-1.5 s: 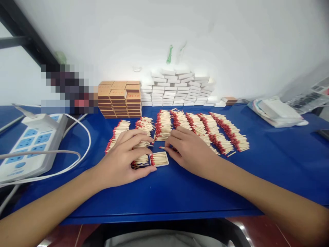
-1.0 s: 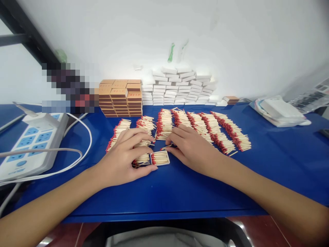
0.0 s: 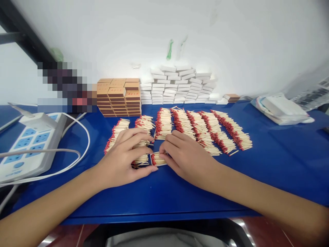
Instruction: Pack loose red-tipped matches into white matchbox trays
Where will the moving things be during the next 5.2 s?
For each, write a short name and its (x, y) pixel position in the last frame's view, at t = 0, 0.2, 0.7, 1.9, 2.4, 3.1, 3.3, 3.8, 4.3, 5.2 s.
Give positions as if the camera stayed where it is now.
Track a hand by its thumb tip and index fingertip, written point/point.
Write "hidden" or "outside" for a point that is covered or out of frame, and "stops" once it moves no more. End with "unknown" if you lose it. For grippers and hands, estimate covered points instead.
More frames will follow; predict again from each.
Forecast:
right hand: (161, 151)/(164, 154) (160, 155)/(160, 158) (162, 155)/(163, 159) (167, 141)/(164, 142) (166, 141)/(168, 143) (166, 142)/(168, 143) (166, 142)/(168, 143) (168, 142)/(170, 144) (166, 154)/(168, 159) (197, 111)/(195, 117)

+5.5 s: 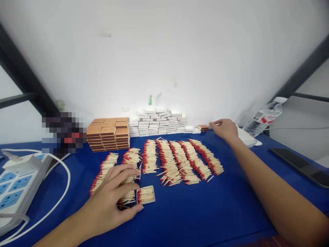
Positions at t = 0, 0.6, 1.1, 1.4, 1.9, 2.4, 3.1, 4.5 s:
white matchbox tray full of matches: (146, 195) (145, 197) (144, 196) (137, 182) (133, 172) (134, 172) (137, 177) hidden
brown matchbox sleeve: (122, 131) (122, 131) (121, 132) (141, 134) (149, 165) (150, 166) (149, 168) (210, 136)
left hand: (137, 200)/(139, 190) (140, 203)/(139, 193) (139, 204)/(138, 193) (132, 190)/(130, 179) (130, 179)/(126, 171) (131, 180)/(126, 173) (134, 188)/(130, 175) (131, 186)/(132, 186)
right hand: (209, 124)/(210, 126) (155, 137)/(163, 144) (124, 132)/(133, 135) (143, 133)/(151, 140) (153, 161)/(160, 169) (152, 161)/(161, 170) (152, 163)/(148, 161) (210, 132)/(212, 137)

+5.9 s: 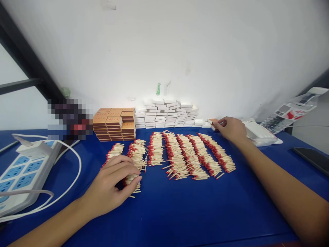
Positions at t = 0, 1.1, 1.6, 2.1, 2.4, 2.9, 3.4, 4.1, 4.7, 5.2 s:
white matchbox tray: (211, 124) (154, 187) (153, 194) (154, 188) (160, 181) (157, 182) (159, 181) stops
red-tipped match: hidden hidden hidden hidden hidden hidden hidden hidden (167, 162) (161, 178)
left hand: (137, 176)/(139, 177) (145, 193)/(147, 174) (146, 203)/(147, 189) (145, 192)/(148, 183) (154, 186)/(152, 178) (155, 186)/(152, 178) (156, 192)/(153, 178) (153, 185)/(152, 176) stops
right hand: (214, 123)/(218, 125) (159, 192)/(162, 192) (178, 173)/(173, 169) (185, 170)/(185, 174) (184, 164)/(185, 167) (166, 182)/(165, 184) (180, 166)/(178, 166) (174, 169)/(174, 172) (173, 163)/(172, 165) (164, 176)/(162, 178)

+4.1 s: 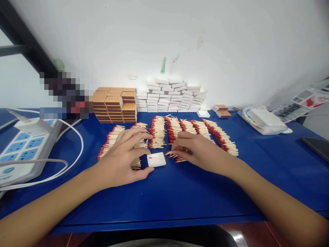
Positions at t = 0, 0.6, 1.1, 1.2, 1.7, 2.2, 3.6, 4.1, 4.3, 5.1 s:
red-tipped match: hidden (168, 144) (161, 158) (160, 160) (154, 160) hidden hidden hidden hidden hidden
right hand: (174, 151)/(173, 154) (173, 145)/(173, 147) (163, 157)/(161, 159) (162, 158)/(160, 160) (160, 160)/(157, 162) (171, 155)/(170, 158) (171, 152)/(173, 156) (165, 162)/(163, 163) (168, 158)/(165, 158) (172, 149)/(170, 150)

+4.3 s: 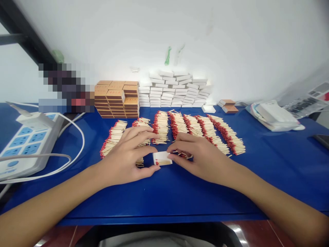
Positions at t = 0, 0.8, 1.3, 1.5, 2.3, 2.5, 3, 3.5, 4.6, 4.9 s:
white matchbox tray: (162, 158) (160, 161) (157, 158) (156, 158) (155, 156) (157, 155) (157, 157) (158, 158) (158, 157) (156, 155)
left hand: (158, 164)/(157, 155) (155, 166)/(155, 157) (153, 163)/(151, 155) (153, 164)/(151, 155) (155, 160)/(152, 152) (155, 161)/(152, 152) (155, 161)/(153, 153) (155, 164)/(153, 155) (154, 163)/(152, 155) (154, 161)/(151, 152)
right hand: (172, 154)/(169, 154) (176, 144)/(174, 146) (163, 143)/(164, 145) (163, 144)/(165, 146) (161, 151)/(161, 152) (164, 153)/(164, 154) (164, 150)/(163, 154) (164, 143)/(164, 144) (163, 143)/(166, 145) (164, 140)/(167, 143)

